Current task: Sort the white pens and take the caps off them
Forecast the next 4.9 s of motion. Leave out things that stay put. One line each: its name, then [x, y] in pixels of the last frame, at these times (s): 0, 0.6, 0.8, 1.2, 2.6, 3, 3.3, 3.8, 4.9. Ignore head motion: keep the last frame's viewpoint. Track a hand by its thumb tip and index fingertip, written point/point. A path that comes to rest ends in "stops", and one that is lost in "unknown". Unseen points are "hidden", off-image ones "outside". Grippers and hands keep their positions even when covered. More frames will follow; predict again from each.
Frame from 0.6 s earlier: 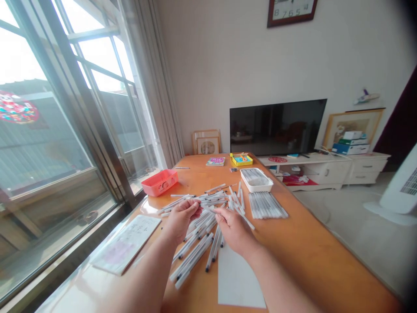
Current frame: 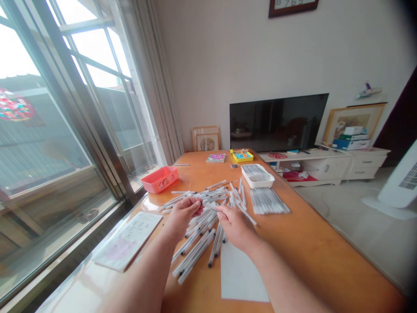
white pen: [216, 210] [216, 212] [214, 213] [212, 213] [209, 216] [208, 215] [208, 215] [209, 218] [215, 228]
right hand: [220, 214]/[214, 209] [219, 216]/[213, 212] [217, 217]/[211, 218] [215, 216]/[211, 221] [211, 216]/[211, 228] [211, 217]/[209, 227] [211, 217]/[211, 229] [210, 215]/[212, 228] [212, 218]/[211, 227]

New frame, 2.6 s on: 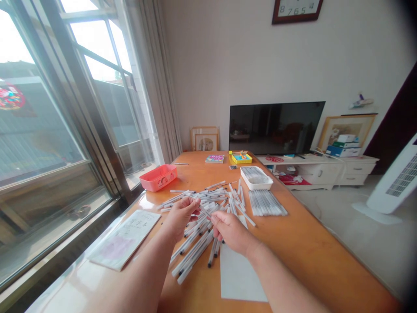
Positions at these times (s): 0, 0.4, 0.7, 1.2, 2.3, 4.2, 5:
white pen: [210, 217] [209, 215] [209, 215] [211, 218] [217, 228] [228, 209] [231, 209]
left hand: [201, 200]/[198, 207] [200, 199]/[197, 206] [201, 200]/[199, 205] [200, 200]/[201, 204] [204, 201]/[204, 208] [172, 203]/[171, 197] unknown
right hand: [212, 216]/[212, 228] [212, 217]/[210, 227] [212, 217]/[212, 229] [212, 216]/[214, 228] [214, 218]/[212, 227] [227, 204]/[224, 207] [229, 202]/[226, 207]

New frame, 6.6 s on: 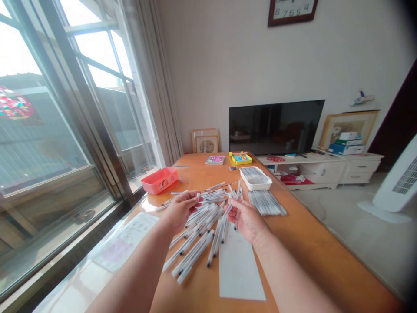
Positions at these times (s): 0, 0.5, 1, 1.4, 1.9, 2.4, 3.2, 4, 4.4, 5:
white pen: [228, 210] [227, 204] [226, 205] [223, 205] [222, 206] [224, 207] [221, 207] [218, 213] [222, 212] [219, 215]
left hand: [201, 198]/[200, 195] [212, 218]/[216, 213] [209, 215]/[206, 214] [207, 212]/[205, 215] [208, 213]/[207, 218] [213, 217]/[217, 222] [211, 217]/[212, 225] [212, 215]/[215, 225] [217, 219]/[217, 234] [217, 223]/[211, 238]
right hand: [231, 200]/[231, 201] [233, 196]/[233, 198] [234, 196]/[236, 200] [227, 198]/[227, 201] [225, 200]/[226, 202] [224, 201]/[224, 204] [222, 202]/[222, 205] [227, 198]/[225, 207] [228, 199]/[227, 207] [224, 201]/[224, 209]

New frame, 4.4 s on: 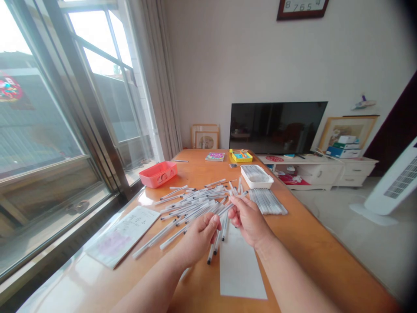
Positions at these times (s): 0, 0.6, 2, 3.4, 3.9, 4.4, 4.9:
white pen: [225, 210] [222, 212] [223, 210] [199, 216] [192, 217] stops
left hand: [220, 216]/[220, 232] [220, 220]/[213, 235] [210, 206]/[218, 230] [186, 202]/[197, 198] [190, 203]/[190, 204] [173, 198]/[178, 200] [172, 198]/[177, 200]
right hand: [232, 196]/[230, 204] [228, 198]/[227, 206] [235, 195]/[233, 203] [204, 223]/[204, 221] [200, 224]/[196, 223] [210, 217]/[206, 227] [206, 219]/[207, 232]

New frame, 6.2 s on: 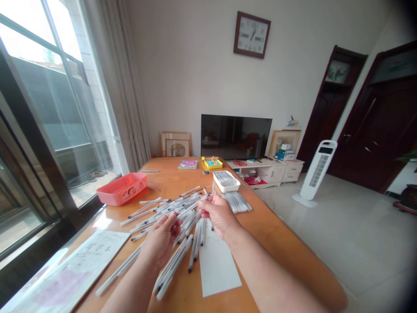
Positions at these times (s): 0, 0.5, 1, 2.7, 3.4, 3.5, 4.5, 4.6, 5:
white pen: [194, 207] [211, 199] [246, 195] [242, 199] hidden hidden hidden hidden hidden
loose pile of white pens: [178, 222] [178, 222] [178, 222] [178, 222] [175, 221] [174, 220] [165, 221] stops
bunch of white pens: [237, 203] [237, 203] [237, 203] [237, 203] [238, 201] [238, 200] [199, 203] [194, 202] [193, 206]
left hand: [177, 214]/[177, 216] [200, 223]/[200, 230] [210, 241]/[209, 248] unknown
right hand: [198, 203]/[202, 202] [209, 199]/[211, 202] [247, 199]/[247, 200] [244, 199]/[245, 198] [243, 198]/[244, 197] [243, 197]/[244, 196] [194, 219]/[196, 208] [188, 221]/[190, 210] [186, 234]/[184, 220]

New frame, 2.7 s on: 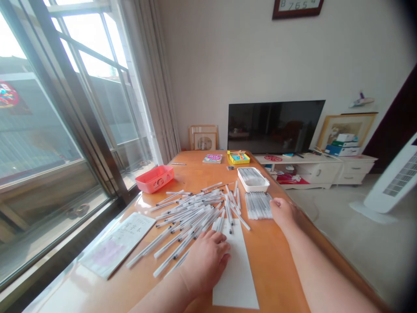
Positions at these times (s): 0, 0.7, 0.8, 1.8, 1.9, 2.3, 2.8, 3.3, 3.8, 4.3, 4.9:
loose pile of white pens: [192, 217] [193, 216] [192, 214] [186, 213] [185, 213] [185, 217] [183, 212] [185, 207] [186, 206] [186, 209] [183, 206]
bunch of white pens: [259, 205] [263, 207] [263, 206] [215, 203] [210, 202] [207, 207] [200, 202] [202, 204] hidden hidden hidden
right hand: [272, 202]/[274, 200] [271, 200]/[273, 199] [271, 200]/[273, 199] [211, 216]/[215, 206] [205, 218]/[209, 206] [202, 231]/[201, 217] [197, 222]/[196, 210] [196, 237]/[187, 226] [216, 217]/[209, 213] [220, 219]/[214, 213] [216, 222]/[210, 210]

